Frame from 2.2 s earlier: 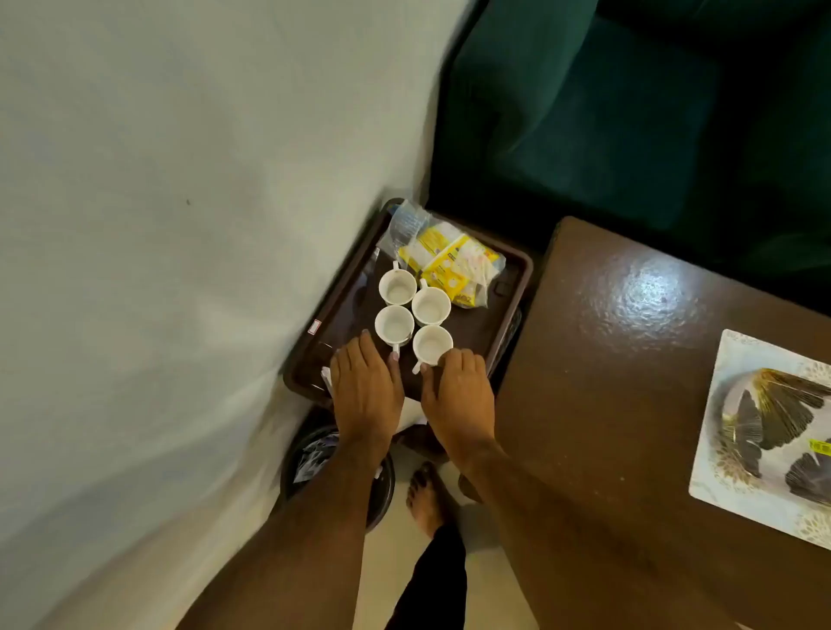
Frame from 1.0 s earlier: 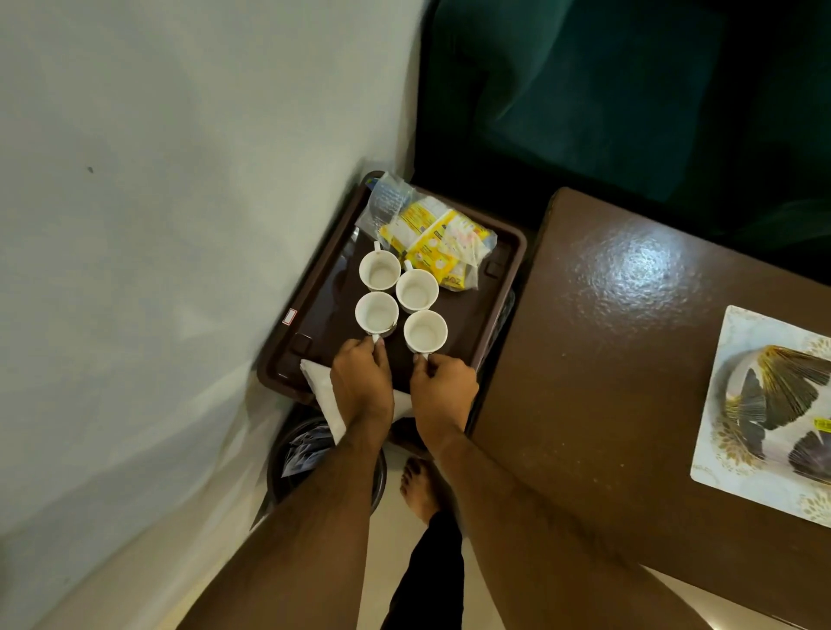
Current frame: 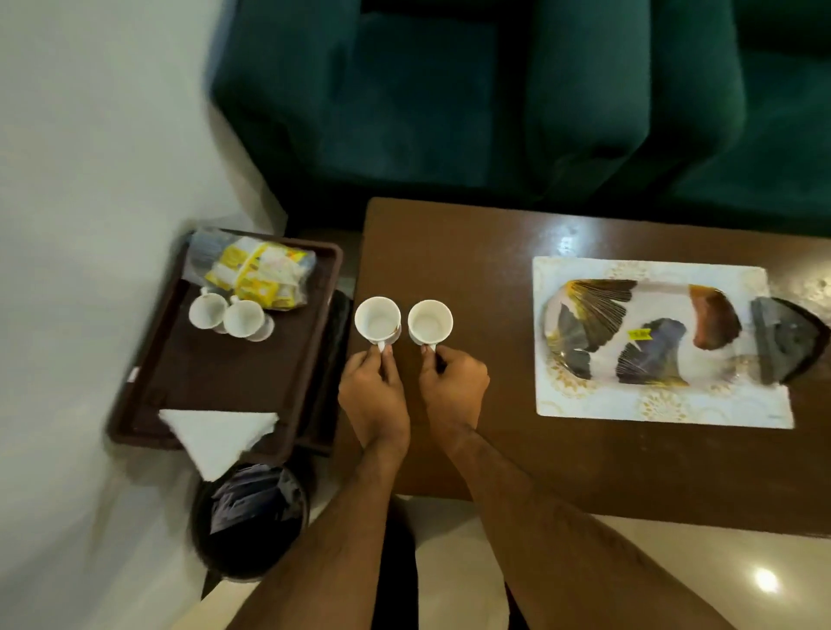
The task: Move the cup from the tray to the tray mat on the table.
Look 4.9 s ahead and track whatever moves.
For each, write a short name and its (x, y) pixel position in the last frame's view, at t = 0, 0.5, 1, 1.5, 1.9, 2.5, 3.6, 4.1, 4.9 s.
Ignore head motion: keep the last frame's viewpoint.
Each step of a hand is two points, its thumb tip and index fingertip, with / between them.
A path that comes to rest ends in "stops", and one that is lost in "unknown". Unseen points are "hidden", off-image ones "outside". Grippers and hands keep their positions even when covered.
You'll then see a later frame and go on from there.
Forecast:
white cup: (378, 321) (593, 328) (640, 343) stops
white cup: (430, 323) (634, 337) (678, 347) stops
white cup: (209, 312) (209, 312) (209, 312) (209, 312) (209, 312) (209, 312) (209, 312) (209, 312) (217, 330)
left hand: (381, 347)/(385, 359) (595, 354)/(589, 362) (646, 363)/(639, 368) (645, 370)/(637, 373) (652, 367)/(642, 371) (648, 374)/(628, 369) (333, 338)/(298, 318) (211, 317)/(185, 300) (197, 359)/(185, 321)
right hand: (431, 347)/(428, 373) (637, 360)/(626, 377) (682, 371)/(679, 390) (681, 371)/(681, 388) (681, 370)/(683, 392) (690, 370)/(706, 368) (344, 336)/(363, 296) (232, 334)/(243, 302) (250, 357)/(242, 304)

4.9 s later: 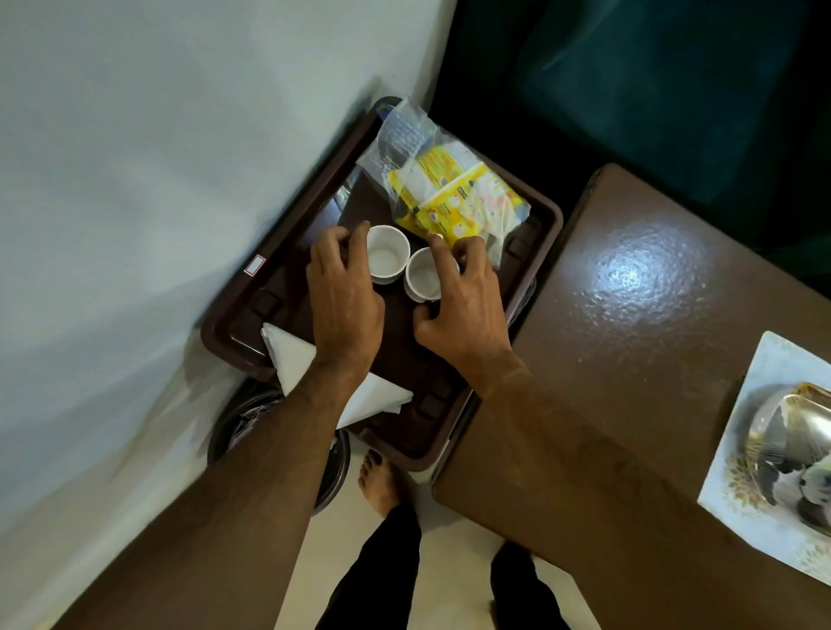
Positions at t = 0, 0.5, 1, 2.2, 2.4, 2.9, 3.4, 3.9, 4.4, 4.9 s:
white cup: (384, 253) (380, 255) (373, 262) (555, 305) (671, 347) outside outside outside outside outside
white cup: (427, 274) (431, 275) (428, 270) (605, 300) (715, 343) outside outside outside outside outside
left hand: (351, 282)/(358, 225) (365, 288)/(359, 289) (376, 289)/(376, 307) (555, 337)/(545, 354) (670, 379)/(653, 393) outside outside outside outside outside
right hand: (421, 312)/(439, 237) (434, 310)/(457, 265) (446, 301)/(451, 311) (608, 341)/(597, 359) (714, 383)/(699, 393) outside outside outside outside outside

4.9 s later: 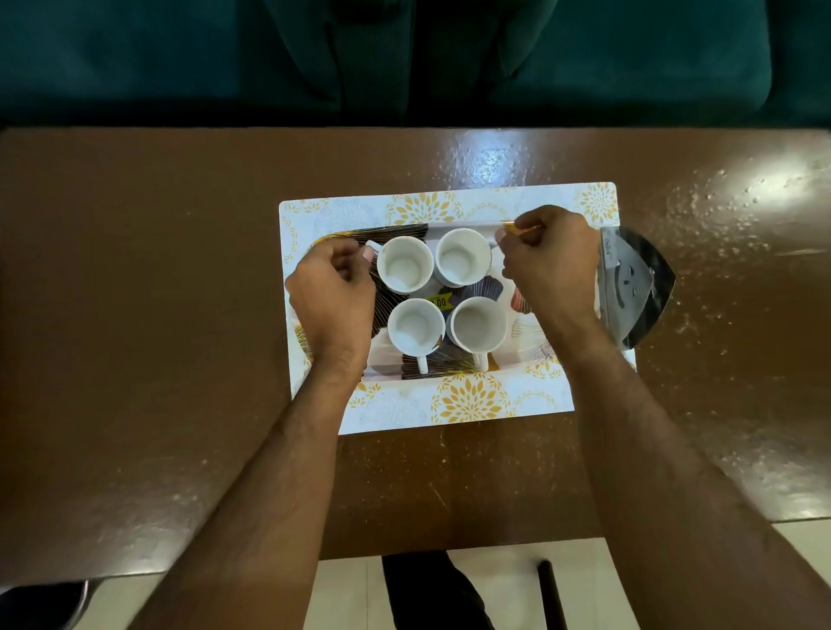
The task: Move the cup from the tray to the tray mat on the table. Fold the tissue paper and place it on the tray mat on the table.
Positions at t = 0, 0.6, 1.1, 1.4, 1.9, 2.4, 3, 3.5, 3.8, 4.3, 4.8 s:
left hand: (363, 242)/(358, 242) (385, 249)/(390, 260) (390, 247)/(401, 249) (388, 246)/(398, 244) (391, 240)/(399, 233) (388, 242)/(398, 238) (364, 242)/(373, 233) (195, 283)/(160, 239) outside outside outside
right hand: (500, 230)/(512, 227) (489, 254)/(478, 242) (487, 245)/(479, 225) (488, 244)/(481, 224) (487, 243)/(479, 226) (489, 246)/(480, 238) (476, 240)/(485, 222) (241, 279)/(273, 209) outside/(9, 268) outside outside

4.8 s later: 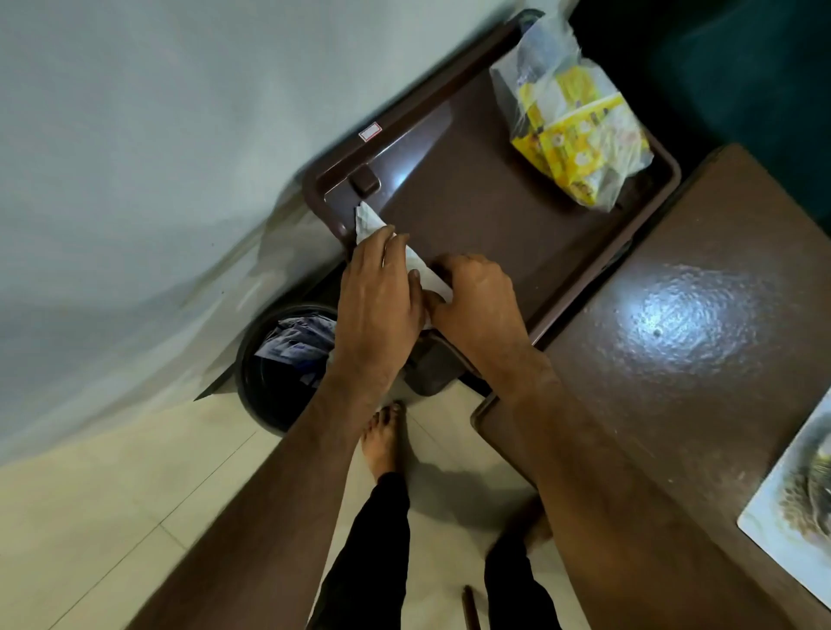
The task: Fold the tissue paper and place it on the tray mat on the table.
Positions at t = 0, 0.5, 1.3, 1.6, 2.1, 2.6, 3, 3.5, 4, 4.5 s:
white tissue paper: (413, 265) (419, 270) (467, 234) (470, 242) (471, 224) (462, 231) (461, 224) (537, 213) (755, 326) outside
left hand: (414, 277)/(395, 239) (418, 265)/(402, 231) (410, 260)/(415, 191) (456, 237)/(446, 160) (448, 231)/(445, 196) (454, 247)/(453, 203) (462, 213)/(444, 203) (556, 209)/(541, 191) (810, 342)/(797, 311) outside
right hand: (425, 289)/(432, 266) (423, 293)/(435, 267) (501, 237)/(490, 221) (502, 244)/(484, 226) (503, 174)/(499, 221) (476, 252)/(484, 215) (475, 237)/(485, 216) (568, 243)/(575, 213) (787, 373)/(830, 333) outside

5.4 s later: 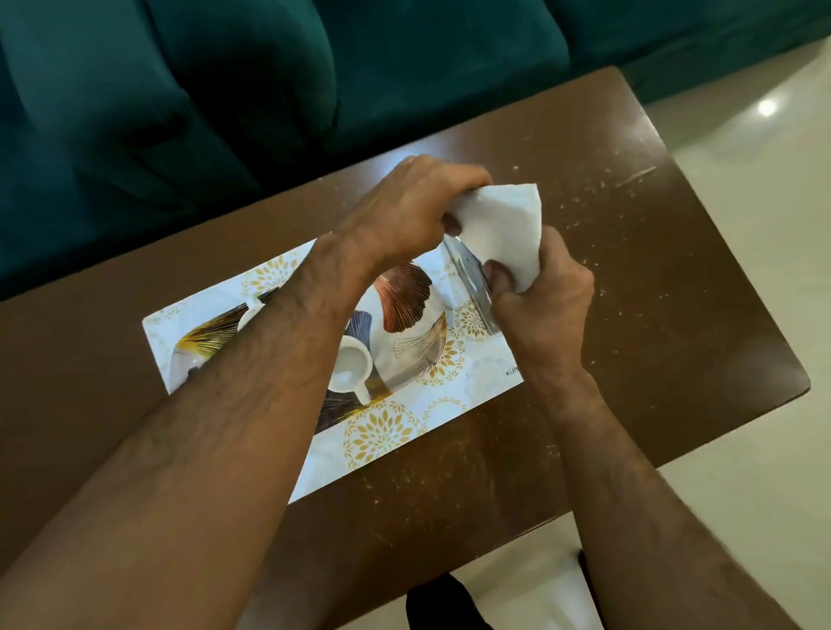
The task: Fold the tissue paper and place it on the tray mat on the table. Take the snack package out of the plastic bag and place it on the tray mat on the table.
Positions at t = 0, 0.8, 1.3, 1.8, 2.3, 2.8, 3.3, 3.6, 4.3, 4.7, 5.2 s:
white tissue paper: (504, 231) (491, 247) (485, 257) (481, 254) (485, 258) (491, 263) (491, 263) (491, 263) hidden hidden hidden
left hand: (438, 223)/(477, 201) (449, 227)/(478, 213) (430, 236)/(471, 224) (435, 239)/(470, 229) (444, 243)/(475, 228) (437, 250)/(448, 221) (224, 313)/(226, 269) outside outside outside outside
right hand: (493, 265)/(520, 246) (496, 275)/(508, 257) (500, 282)/(506, 275) (496, 276)/(505, 273) (486, 282)/(503, 268) (474, 274)/(512, 242) (258, 326)/(296, 257) (15, 456)/(35, 367) outside outside outside

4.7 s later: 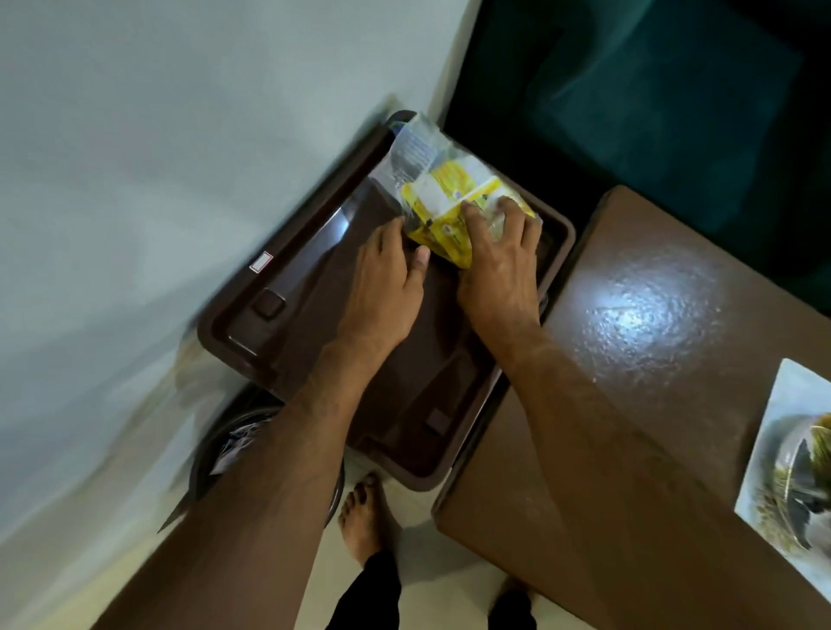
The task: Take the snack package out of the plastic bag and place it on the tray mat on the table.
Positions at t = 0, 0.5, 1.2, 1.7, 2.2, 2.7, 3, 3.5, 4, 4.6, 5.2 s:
clear zip bag of yellow snack packets: (452, 195) (414, 233) (398, 275) (408, 270) (389, 257) (405, 265) (431, 268) (426, 269) (416, 270) (391, 231) (416, 237)
left hand: (423, 247)/(403, 217) (392, 226)/(362, 225) (364, 269)/(349, 240) (358, 263)/(322, 237) (482, 233)/(464, 251) (467, 241)/(461, 268) (400, 256)/(427, 272) (345, 253)/(333, 243) (351, 251)/(342, 252) (333, 179)/(334, 176) (383, 217)/(379, 223)
right hand: (475, 270)/(473, 202) (410, 322)/(412, 266) (434, 263)/(435, 268) (475, 260)/(475, 261) (462, 268)/(460, 257) (496, 269)/(492, 261) (535, 280)/(530, 278) (478, 279)/(489, 250) (476, 280)/(521, 249) (460, 208)/(461, 190) (425, 261)/(459, 220)

